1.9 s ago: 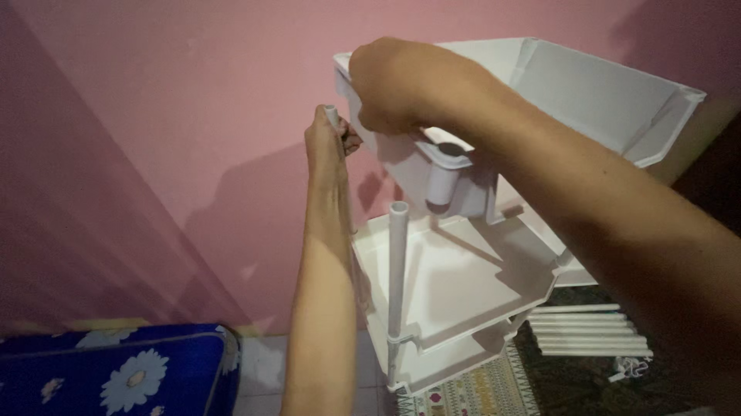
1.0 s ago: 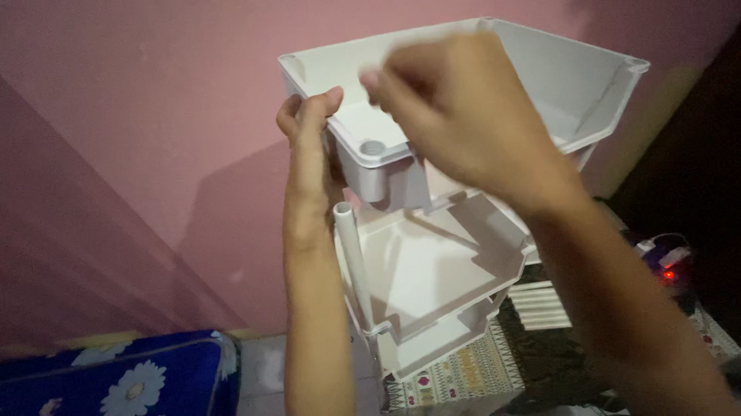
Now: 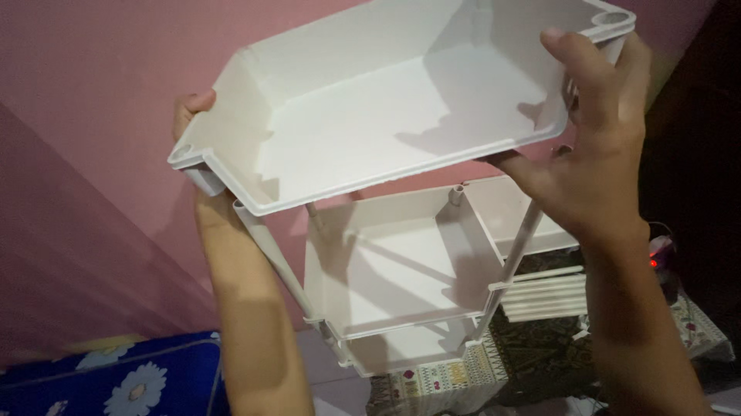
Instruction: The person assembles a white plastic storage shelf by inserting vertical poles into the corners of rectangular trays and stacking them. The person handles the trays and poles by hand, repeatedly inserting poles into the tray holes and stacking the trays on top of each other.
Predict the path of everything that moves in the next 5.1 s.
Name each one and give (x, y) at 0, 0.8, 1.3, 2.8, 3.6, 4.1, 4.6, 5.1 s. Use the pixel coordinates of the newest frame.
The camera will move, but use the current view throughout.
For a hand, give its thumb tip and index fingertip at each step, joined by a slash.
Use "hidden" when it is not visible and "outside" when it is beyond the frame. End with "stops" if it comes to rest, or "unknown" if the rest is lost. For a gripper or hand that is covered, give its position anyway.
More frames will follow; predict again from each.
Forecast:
white plastic tray: (388, 110) (371, 61) (413, 25) (476, 39) (521, 47) (512, 54) (511, 56) (514, 60)
white plastic pole: hidden (443, 160) (443, 160) (409, 238) (440, 212) (393, 250) (385, 259) (399, 246)
left hand: (196, 93)/(224, 85) (119, 64)/(175, 10) (242, 92)/(213, 43) (435, 131)/(445, 146) (424, 131)/(428, 133) (438, 230)/(436, 218) (439, 234)/(432, 226) (474, 104)/(453, 85)
right hand: (477, 150)/(557, 53) (509, 121)/(580, 74) (544, 94)/(600, 85) (597, 47)/(633, 25) (641, 47)/(632, 45) (622, 61)/(614, 55) (624, 65)/(611, 58) (629, 63)/(603, 70)

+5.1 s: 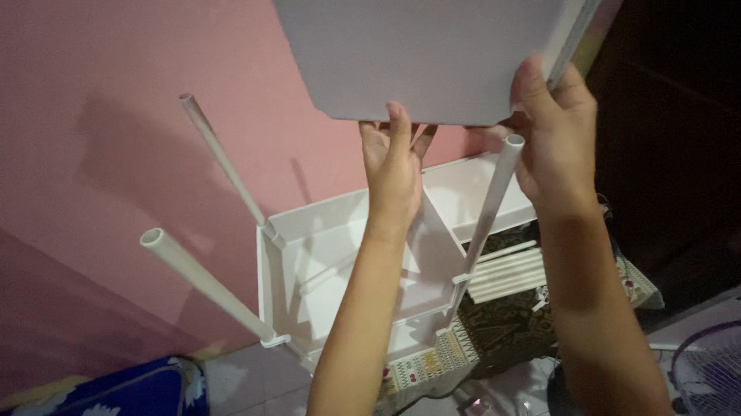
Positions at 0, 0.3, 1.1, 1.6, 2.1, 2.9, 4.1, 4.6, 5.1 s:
white plastic tray: (428, 55) (426, 62) outside outside (563, 144) (484, 168) (479, 172) (414, 204) (414, 204)
left hand: (395, 102)/(377, 82) (422, 104)/(363, 98) outside/(569, 3) (601, 119)/(519, 89) (504, 173)/(458, 158) (452, 200)/(416, 194) (449, 197)/(418, 191) (546, 164)/(511, 145) (593, 157)/(527, 63)
right hand: (530, 54)/(511, 62) (547, 56)/(505, 66) outside (677, 147)/(652, 148) (564, 211)/(560, 201) (499, 221)/(499, 211) (497, 223)/(489, 228) (539, 180)/(524, 177) (506, 118)/(486, 88)

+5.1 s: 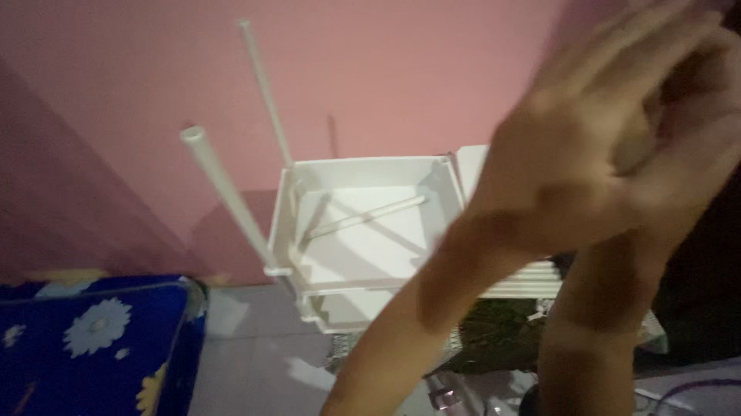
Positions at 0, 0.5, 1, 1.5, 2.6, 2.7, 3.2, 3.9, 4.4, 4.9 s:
white plastic pole: (366, 216) (366, 216) (368, 203) (370, 203) (421, 94) (443, 80) (580, 42) (709, 122) (612, 225) (538, 276)
left hand: (686, 164)/(653, 65) (365, 186)/(359, 167) (357, 217)/(354, 211) (350, 212)/(354, 209) (375, 115)/(389, 104) (392, 102)/(406, 94) (539, 56)/(547, 47) (647, 136)/(663, 120) (566, 231)/(582, 219) (510, 279)/(519, 269)
right hand: (621, 107)/(603, 82) (372, 189)/(372, 167) (381, 210)/(372, 192) (384, 205)/(375, 197) (444, 90)/(433, 83) (469, 77)/(459, 69) unknown

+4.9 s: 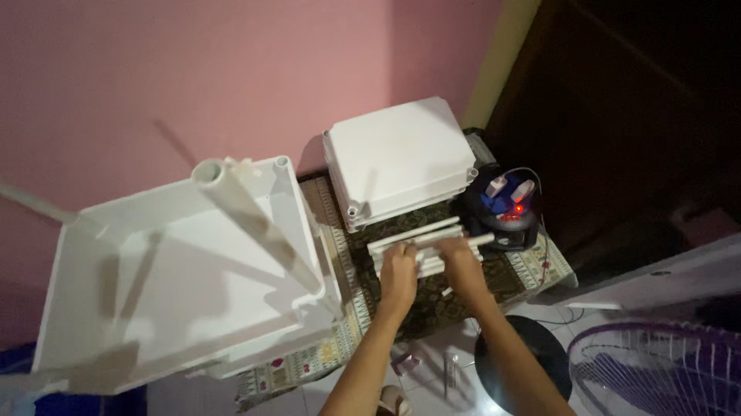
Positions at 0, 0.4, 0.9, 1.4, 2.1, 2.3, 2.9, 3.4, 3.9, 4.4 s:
white plastic pole: (433, 252) (422, 265) (422, 270) hidden hidden hidden hidden hidden hidden hidden
white plastic pole: (261, 231) (261, 231) (261, 231) (261, 231) (280, 237) (284, 231) (281, 220) (279, 219) (285, 221) (332, 193)
left hand: (407, 263)/(413, 250) (402, 278)/(407, 260) (402, 280)/(407, 270) (407, 248)/(409, 226) (296, 302)/(283, 280) (300, 296)/(296, 268) (301, 279)/(292, 257) (300, 277)/(288, 254) (299, 281)/(300, 257) (329, 270)/(315, 242)
right hand: (445, 256)/(436, 246) (439, 270)/(427, 260) (438, 268)/(436, 264) (413, 230)/(408, 218) (307, 310)/(297, 274) (304, 305)/(298, 276) (299, 291)/(297, 277) (303, 292)/(302, 282) (303, 292)/(305, 283) (320, 285)/(323, 274)

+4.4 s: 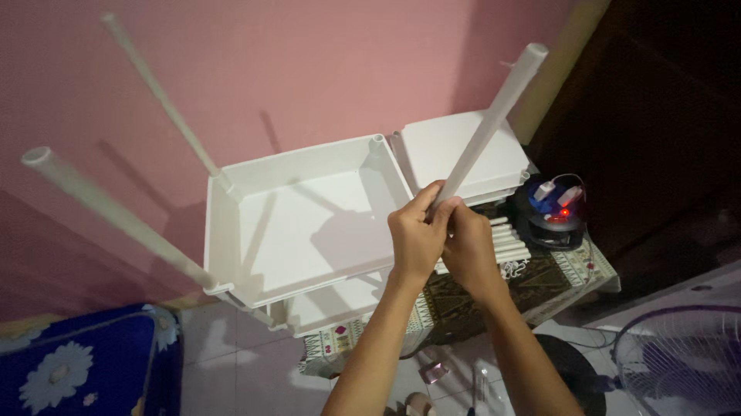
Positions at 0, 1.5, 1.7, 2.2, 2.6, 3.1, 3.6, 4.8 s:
white plastic pole: (484, 131) (486, 245) (481, 248) (481, 247) hidden hidden hidden hidden
white plastic pole: (123, 220) (123, 220) (123, 220) (123, 220) (123, 220) (123, 220) (123, 220) (147, 205)
left hand: (460, 198)/(447, 179) (460, 262)/(465, 252) (457, 260)/(462, 252) (460, 261)/(462, 253) (467, 251)/(474, 243) (481, 191)/(481, 180) (257, 243)/(249, 224) (177, 263)/(167, 252)
right hand: (437, 222)/(439, 214) (480, 255)/(477, 269) (478, 255)/(478, 271) (476, 254)/(474, 270) (477, 246)/(474, 254) (486, 182)/(482, 186) (267, 224)/(266, 222) (182, 280)/(180, 273)

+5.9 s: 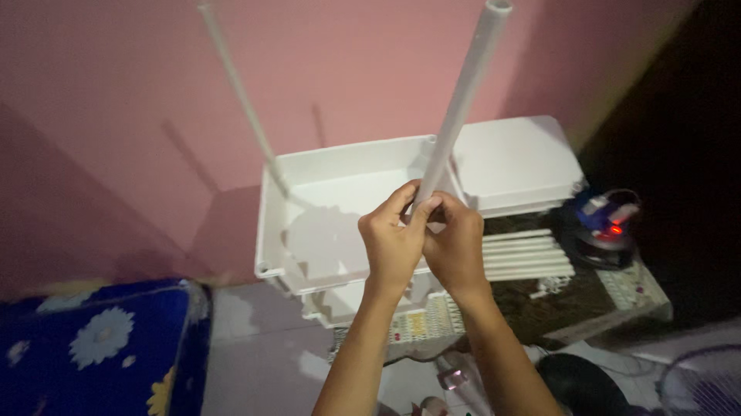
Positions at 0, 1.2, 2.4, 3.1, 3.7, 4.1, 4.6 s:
white plastic pole: (456, 113) (537, 255) hidden hidden hidden hidden hidden
white plastic pole: (243, 98) (243, 98) (243, 98) (243, 98) (220, 90) (239, 90) (224, 63)
left hand: (435, 198)/(424, 179) (505, 262)/(505, 258) (526, 231)/(532, 220) (441, 180)/(446, 165) (245, 161)/(230, 143) (250, 150)/(247, 134) (243, 120)/(237, 114)
right hand: (411, 216)/(415, 200) (503, 275)/(506, 272) (529, 237)/(527, 234) (450, 184)/(448, 177) (267, 165)/(270, 143) (259, 166)/(253, 154) (252, 167)/(258, 165)

